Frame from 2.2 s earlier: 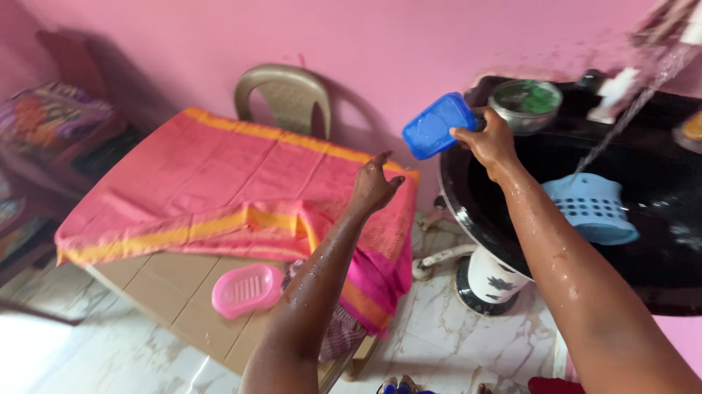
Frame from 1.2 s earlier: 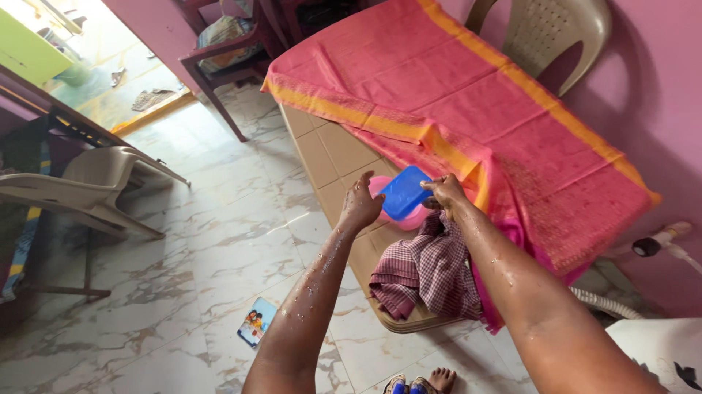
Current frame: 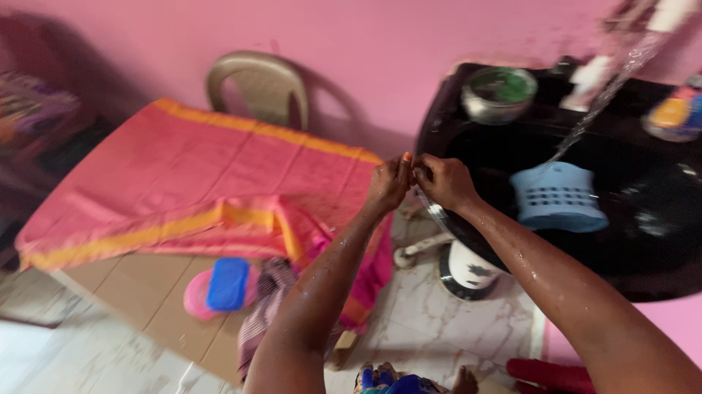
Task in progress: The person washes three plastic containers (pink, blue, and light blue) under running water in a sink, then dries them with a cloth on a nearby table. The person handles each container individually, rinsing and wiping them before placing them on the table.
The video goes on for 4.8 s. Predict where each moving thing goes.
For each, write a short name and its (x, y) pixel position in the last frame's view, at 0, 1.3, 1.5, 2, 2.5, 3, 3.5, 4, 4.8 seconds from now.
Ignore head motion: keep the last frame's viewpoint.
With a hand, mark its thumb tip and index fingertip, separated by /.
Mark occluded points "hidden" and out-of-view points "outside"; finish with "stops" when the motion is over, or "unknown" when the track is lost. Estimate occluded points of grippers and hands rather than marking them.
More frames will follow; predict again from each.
light blue perforated plastic holder: (558, 198) (552, 182) (548, 176) (540, 171) (534, 161) (533, 196) (512, 181) (523, 189) (525, 151)
left hand: (409, 154)/(411, 173) (507, 180)/(499, 183) (508, 177)/(499, 176) (496, 175)/(495, 180) (499, 164)/(491, 170) (478, 172)/(479, 188) (458, 184)/(460, 190) (470, 184)/(473, 190) (485, 192)/(499, 186)
right hand: (415, 172)/(416, 168) (504, 188)/(515, 170) (498, 170)/(509, 156) (500, 167)/(500, 155) (489, 157)/(499, 146) (528, 171)/(524, 184) (515, 162)/(538, 148) (540, 140)/(545, 149) (542, 160)/(552, 144)

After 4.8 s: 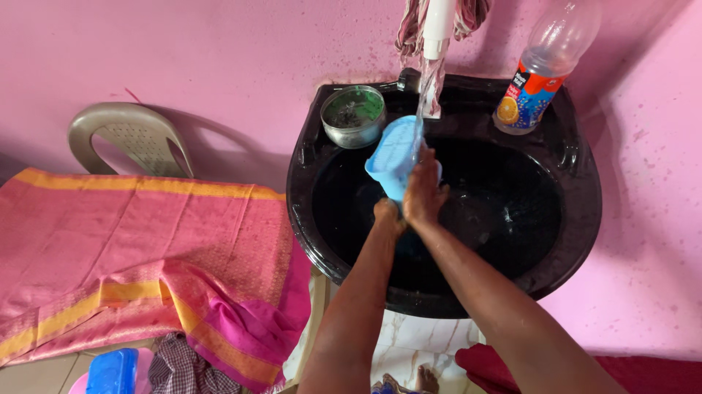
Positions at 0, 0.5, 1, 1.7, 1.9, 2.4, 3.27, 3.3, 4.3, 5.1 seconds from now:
light blue perforated plastic holder: (400, 160) (399, 160) (406, 185) (412, 191) (411, 192) (392, 186) (388, 172) (388, 171) (429, 209) (419, 207)
left hand: (391, 197)/(403, 188) (388, 190)/(399, 183) (361, 186)/(377, 194) (375, 188)/(392, 186) (373, 188)/(391, 185) (360, 185)/(373, 186) (360, 181)/(380, 178) (361, 181)/(380, 179) (413, 174)/(400, 172) (398, 191)/(383, 180)
right hand: (414, 168)/(426, 146) (430, 171)/(423, 169) (419, 170)/(431, 169) (405, 157)/(397, 152) (408, 149)/(401, 151) (400, 212)/(392, 176) (391, 199)/(387, 191) (392, 201)/(389, 192) (401, 159)/(392, 160) (404, 170)/(400, 170)

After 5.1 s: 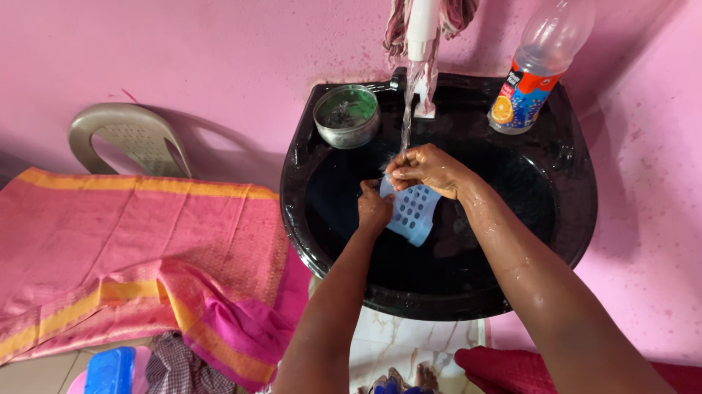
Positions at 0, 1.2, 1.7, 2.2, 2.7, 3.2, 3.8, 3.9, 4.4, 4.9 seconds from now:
light blue perforated plastic holder: (411, 209) (379, 194) (395, 205) (409, 204) stops
left hand: (391, 194)/(376, 182) (345, 189)/(350, 196) (354, 190)/(362, 201) (399, 196)/(386, 191) (405, 199)/(393, 192) (399, 198)/(393, 192) (400, 200)/(388, 188) (400, 200)/(387, 190) stops
right hand: (395, 173)/(390, 173) (378, 192)/(381, 166) (407, 156)/(402, 154) (381, 165)/(378, 164) (392, 106)/(396, 62) (396, 115)/(386, 84) (392, 122)/(387, 66) (406, 113)/(390, 68) (411, 109)/(393, 73) (409, 108)/(394, 75)

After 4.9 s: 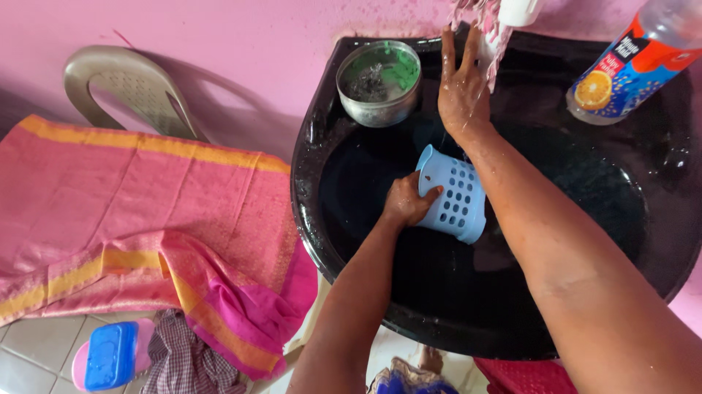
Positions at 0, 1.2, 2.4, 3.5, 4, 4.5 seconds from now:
light blue perforated plastic holder: (451, 195) (466, 204) (512, 219) (521, 86) (487, 150) (498, 209)
left hand: (441, 187)/(428, 180) (447, 195)/(445, 185) (394, 203)/(389, 186) (377, 214)/(381, 197) (376, 212)/(381, 203) (371, 215)/(382, 196)
right hand: (464, 76)/(451, 30) (484, 205)/(527, 175) (500, 236)/(539, 164) (553, 146)/outside (496, 177)/(565, 69) (496, 232)/(548, 155)

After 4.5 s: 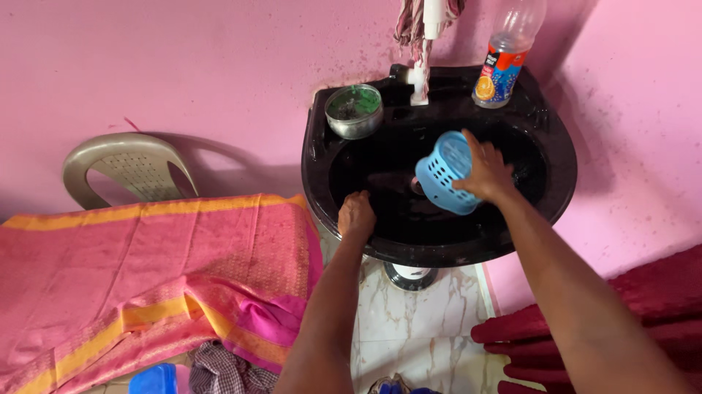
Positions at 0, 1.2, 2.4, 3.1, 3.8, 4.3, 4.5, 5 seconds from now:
dark blue plastic soap box: (154, 381) (154, 381) (154, 381) outside outside outside outside outside
light blue perforated plastic holder: (449, 173) (479, 204) outside outside outside outside outside outside
maroon checkered cloth: (227, 370) (227, 370) (227, 370) (227, 370) (227, 370) (227, 370) (227, 370) outside
left hand: (362, 206)/(366, 191) (364, 227)/(345, 204) outside outside outside outside outside outside
right hand: (453, 189)/(467, 128) (460, 193)/(489, 125) outside/(112, 345) (147, 368)/(153, 343) (149, 360)/(149, 342) (163, 351)/(167, 342) (189, 364)/(195, 355) outside/(259, 370)

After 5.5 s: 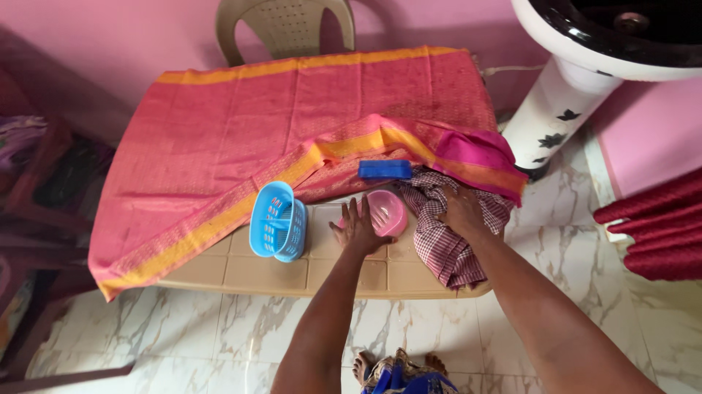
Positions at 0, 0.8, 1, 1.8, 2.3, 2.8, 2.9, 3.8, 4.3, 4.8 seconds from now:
pink plastic soap dish: (378, 216) (352, 228) (351, 229) (363, 216) (366, 211) (363, 207) (363, 208) (354, 217) (360, 210) (356, 218)
maroon checkered cloth: (455, 227) (394, 225) (403, 220) (416, 214) (415, 214) (407, 213) (408, 213) (411, 206) (423, 211) (416, 214)
left hand: (394, 240)/(362, 195) (373, 247)/(332, 214) (375, 244)/(337, 212) (387, 244)/(349, 209) (385, 243)/(346, 211) (369, 234)/(345, 208) (380, 240)/(346, 209) stops
right hand: (437, 218)/(445, 184) (387, 193)/(382, 175) (359, 233)/(354, 198) (395, 213)/(382, 208) (362, 223)/(355, 205) (359, 229)/(350, 222) (370, 231)/(362, 226) (353, 217)/(344, 195) (375, 223)/(383, 197) (359, 208)/(371, 180)

